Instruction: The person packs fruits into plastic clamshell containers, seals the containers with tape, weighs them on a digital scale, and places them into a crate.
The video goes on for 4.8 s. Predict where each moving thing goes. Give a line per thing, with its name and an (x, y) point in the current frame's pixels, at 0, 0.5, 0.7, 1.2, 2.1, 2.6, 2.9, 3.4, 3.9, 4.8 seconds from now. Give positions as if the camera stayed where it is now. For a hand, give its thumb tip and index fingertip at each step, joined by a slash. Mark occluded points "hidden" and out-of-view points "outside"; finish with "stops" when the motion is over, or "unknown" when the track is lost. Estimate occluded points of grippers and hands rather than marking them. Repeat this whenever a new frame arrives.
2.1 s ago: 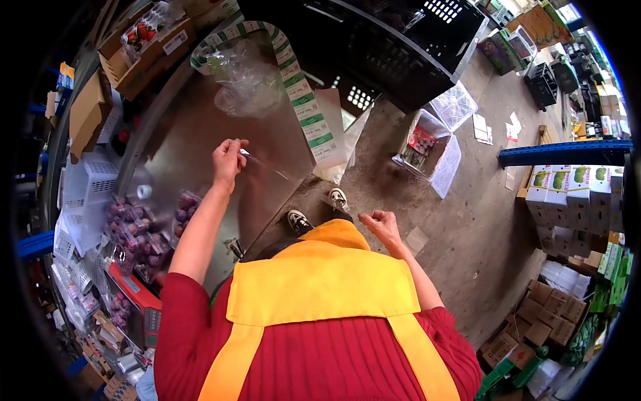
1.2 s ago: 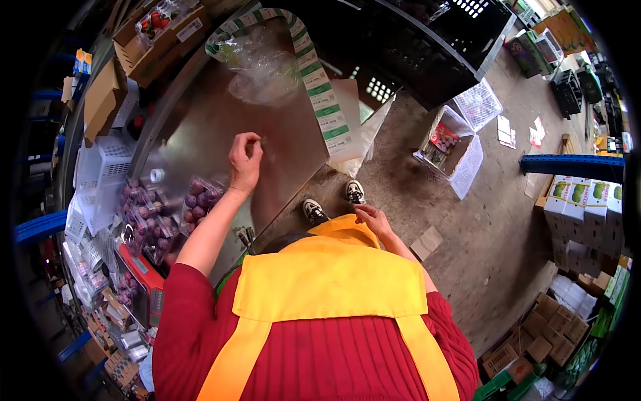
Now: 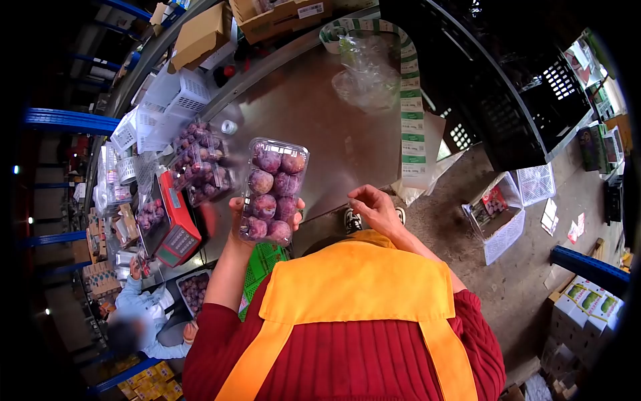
clear clamshell of plums: (273, 191) (299, 186) (308, 181) (325, 179) (323, 174) (304, 174) (273, 169) (270, 161) stops
left hand: (232, 202)/(294, 181) (266, 199)/(311, 177) (280, 192)/(313, 177) (308, 190)/(328, 172) (316, 183)/(328, 169) (303, 184)/(288, 153) (275, 184)/(263, 147) (248, 157)/(245, 132) (276, 178)/(266, 174) (238, 168)/(254, 168)
right hand: (353, 201)/(352, 198) (371, 198)/(369, 195) (381, 197)/(378, 193) (388, 196)/(384, 193) (379, 192)/(375, 189) (304, 147)/(297, 127) (278, 157)/(277, 132) (294, 159)/(291, 135) (289, 160)/(296, 141) (304, 128)/(301, 138)

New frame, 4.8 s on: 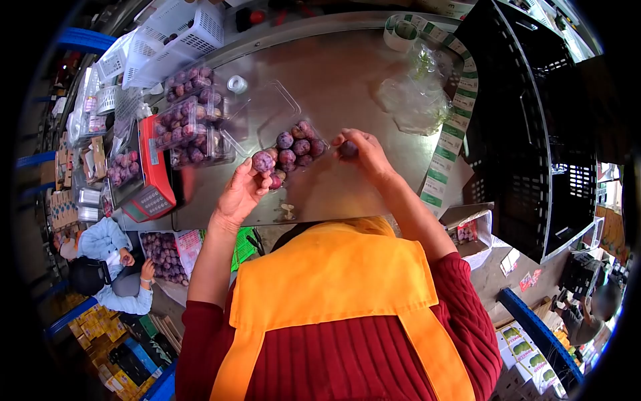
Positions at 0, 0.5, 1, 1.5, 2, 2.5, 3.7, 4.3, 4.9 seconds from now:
handful of purple plums: (348, 149) (343, 152) (339, 155) (333, 159) (343, 210) (347, 207) (336, 201) (338, 211) (341, 205)
left hand: (248, 159)/(266, 162) (275, 170)/(275, 156) (269, 167)/(270, 152) (237, 164)/(249, 147) (340, 215)/(344, 194) (295, 161)/(303, 150) (262, 161)/(281, 168) (291, 163)/(278, 143) (273, 153)/(272, 134)
right hand: (341, 135)/(331, 141) (299, 156)/(311, 143) (296, 150)/(313, 142) (335, 144)/(322, 151) (352, 184)/(334, 188) (355, 193)/(340, 188) (338, 195)/(325, 182) (339, 211)/(325, 202) (344, 200)/(329, 195)

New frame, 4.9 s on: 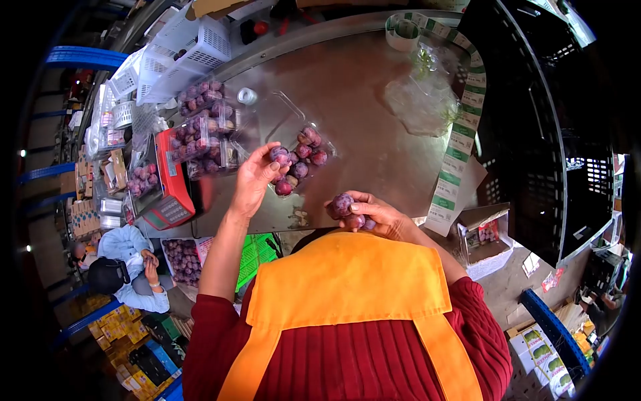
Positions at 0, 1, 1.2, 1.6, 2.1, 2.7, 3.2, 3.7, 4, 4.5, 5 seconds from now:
handful of purple plums: (349, 212) (359, 205) (358, 208) (366, 208) (360, 202) (366, 180) (363, 180) (359, 180) (363, 190) (367, 192) (366, 186)
few reddish-purple plums: (279, 155) (276, 151) (283, 151) (297, 150) (278, 167) (292, 163) (295, 156) hidden hidden hidden hidden
left hand: (279, 164)/(278, 145) (287, 153)/(284, 144) (301, 160)/(298, 144) (300, 158)/(297, 137) (260, 156)/(284, 146) (270, 148)/(301, 144) (302, 150)/(309, 149) (301, 156)/(298, 149) (306, 168)/(312, 152) (319, 163)/(318, 145) (194, 92)/(190, 82)
right hand: (351, 207)/(337, 202) (364, 196)/(348, 193) (361, 200)/(345, 197) (372, 199)/(353, 196) (365, 186)/(344, 190) (378, 161)/(354, 166) (371, 158)/(344, 168) (369, 157)/(344, 168) (375, 171)/(354, 173) (379, 173)/(357, 176) (377, 166)/(353, 170)

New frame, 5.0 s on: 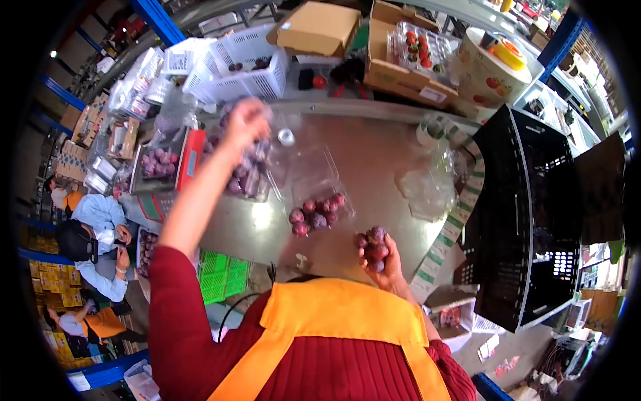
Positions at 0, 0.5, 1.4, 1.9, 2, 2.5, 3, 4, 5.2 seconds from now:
clear clamshell of plums: (317, 213) (312, 215) (321, 223) (256, 188) (238, 183) (211, 183) (250, 166) (168, 154) (164, 163)
clear clamshell of plums: (159, 162) (159, 162) (159, 162) (159, 162) (159, 162) (161, 161) (151, 187) (273, 219) (273, 218)
handful of purple plums: (373, 248) (321, 206) hidden hidden hidden hidden hidden hidden hidden
left hand: (266, 116)/(262, 104) (281, 219)/(276, 210) (285, 228)/(286, 228) (130, 182)/(132, 178) (130, 172)/(133, 169) (147, 164)/(147, 165) (134, 192)/(134, 192) (242, 219)/(241, 215) (119, 174)/(115, 173)
right hand: (387, 234)/(366, 232) (317, 215)/(313, 197) (340, 201)/(337, 202) (261, 163)/(258, 164) (238, 162)/(235, 163) (209, 164)/(209, 164) (262, 148)/(261, 148) (172, 133)/(173, 137) (234, 198)/(233, 193)

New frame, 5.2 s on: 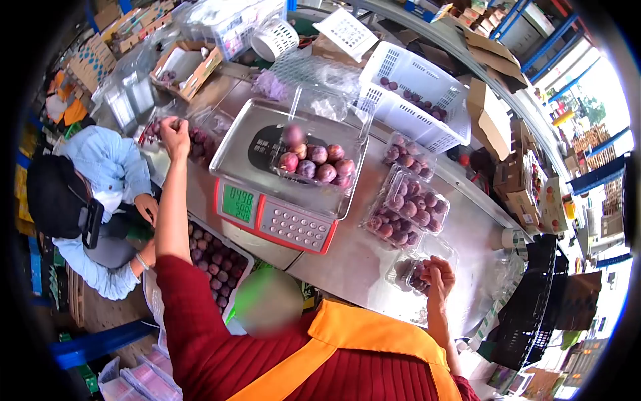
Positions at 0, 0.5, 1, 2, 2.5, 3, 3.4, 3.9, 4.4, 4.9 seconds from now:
clear clamshell of plums: (317, 163) (317, 163) (317, 163) (317, 163) (317, 163) (317, 163) (313, 173) (320, 173) (299, 167) (441, 242)
single reddish plum: hidden hidden (299, 139) (308, 145) (313, 150) hidden hidden hidden hidden hidden
left hand: (184, 120)/(176, 115) (311, 149)/(323, 135) (282, 124)/(291, 114) (319, 156)/(317, 137) (317, 154)/(318, 144) (312, 161)/(316, 157) (298, 111)/(295, 97) (318, 166)/(323, 153) (270, 149)/(266, 127) (444, 267)/(437, 218)
right hand: (434, 265)/(432, 258) (421, 266)/(418, 260) (433, 263)/(431, 257) (393, 199)/(389, 186) (355, 167)/(351, 158) (328, 185)/(320, 172) (366, 196)/(368, 184) (368, 189)/(357, 194) (340, 187)/(338, 181) (470, 259)/(471, 242)

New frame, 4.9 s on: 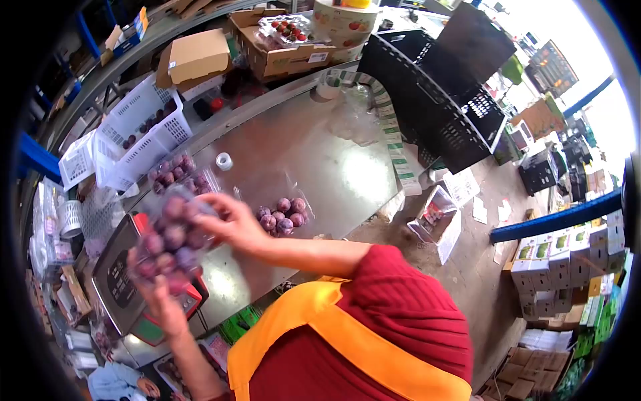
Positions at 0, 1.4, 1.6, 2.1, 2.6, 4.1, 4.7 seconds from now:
clear clamshell of plums: (172, 241) (339, 168) stops
small white tape roll: (224, 160) (224, 160) (224, 160) (224, 160) (272, 129) (401, 157) (404, 160)
left hand: (158, 277)/(136, 248) (359, 197)/(359, 194) (359, 182)/(360, 180) (234, 178)/(232, 176) (288, 131)/(284, 127) (426, 152)/(415, 141) (421, 155)/(424, 136)
right hand: (199, 219)/(197, 199) (430, 167)/(430, 166) (404, 127)/(405, 119) (402, 125)/(400, 123) (413, 148)/(410, 145) (419, 147)/(416, 150) (421, 151)/(416, 153)

